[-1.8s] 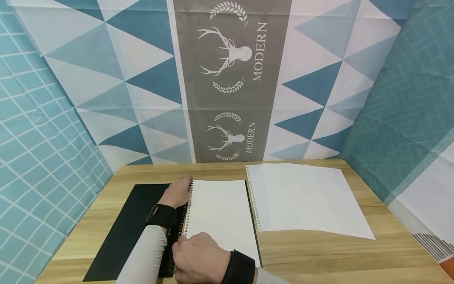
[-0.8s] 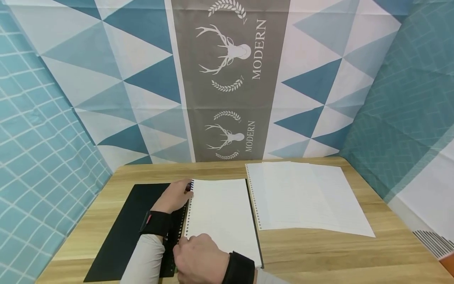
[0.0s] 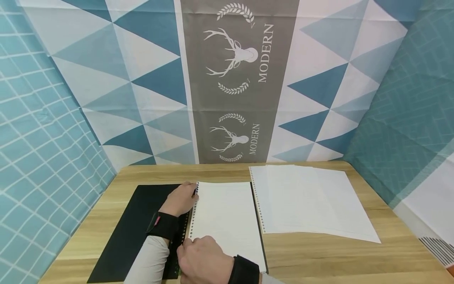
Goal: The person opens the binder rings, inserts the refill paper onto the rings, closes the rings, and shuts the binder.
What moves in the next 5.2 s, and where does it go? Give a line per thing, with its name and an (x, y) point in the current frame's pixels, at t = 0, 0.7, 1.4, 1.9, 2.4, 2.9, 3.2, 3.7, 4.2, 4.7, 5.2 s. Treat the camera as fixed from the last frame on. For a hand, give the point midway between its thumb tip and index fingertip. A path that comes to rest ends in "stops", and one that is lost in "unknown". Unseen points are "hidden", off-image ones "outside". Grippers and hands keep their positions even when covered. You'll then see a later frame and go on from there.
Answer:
left hand: (192, 191) (192, 193) (193, 195) (193, 184) (206, 160) (211, 172) (211, 183) (252, 188) unknown
right hand: (178, 269) (177, 269) (176, 267) (185, 242) (245, 160) (274, 146) (276, 147) (311, 152) (338, 179) (343, 193) (345, 203)

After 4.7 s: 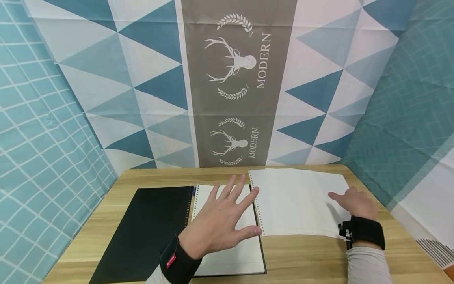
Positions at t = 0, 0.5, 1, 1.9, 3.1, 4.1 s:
white punched refill sheet: (331, 205) (331, 205) (331, 205) (329, 203) hidden (322, 191)
left hand: (258, 210) (260, 218) (275, 255) (276, 269) stops
right hand: (341, 196) (343, 206) stops

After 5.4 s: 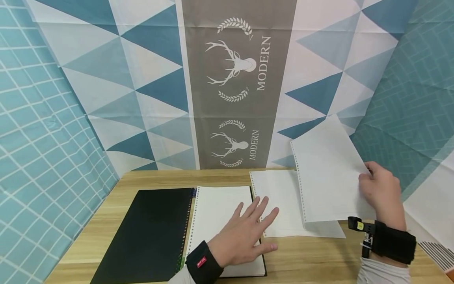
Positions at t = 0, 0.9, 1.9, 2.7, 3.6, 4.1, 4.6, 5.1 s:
white punched refill sheet: (331, 173) (336, 160) (328, 150) (311, 147) (299, 145) (283, 148) (276, 149) (266, 150)
left hand: (276, 228) (264, 208) unknown
right hand: (365, 169) (376, 162) (369, 157) (350, 156) (338, 155) (325, 154) (318, 154) (308, 154)

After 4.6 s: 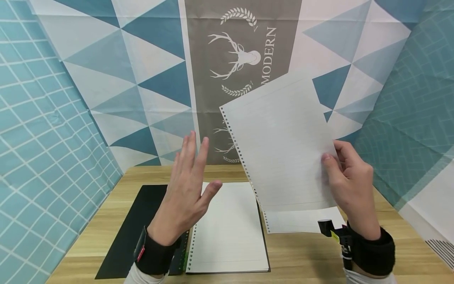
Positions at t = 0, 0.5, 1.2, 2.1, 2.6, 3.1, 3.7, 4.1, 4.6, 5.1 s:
white punched refill sheet: (281, 144) (271, 145) (273, 163) (273, 159) (275, 142) (264, 154) (246, 173) (240, 191) (228, 205) (229, 215)
right hand: (324, 150) (314, 150) (316, 158) (305, 162) (298, 159) (288, 168) (268, 181) (259, 186) (240, 200) (245, 210)

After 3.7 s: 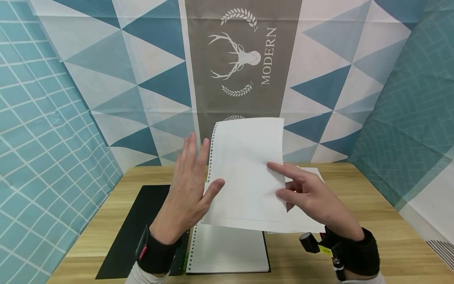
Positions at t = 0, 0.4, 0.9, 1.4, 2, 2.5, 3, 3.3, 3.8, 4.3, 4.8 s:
white punched refill sheet: (246, 174) (240, 191) (229, 205) (230, 215) (228, 214) (225, 209) (220, 221) stops
left hand: (211, 162) (224, 175) (227, 185) stops
right hand: (268, 181) (260, 186) (240, 200) (246, 210) (247, 208) (241, 206) (231, 209) (232, 213) (230, 212) stops

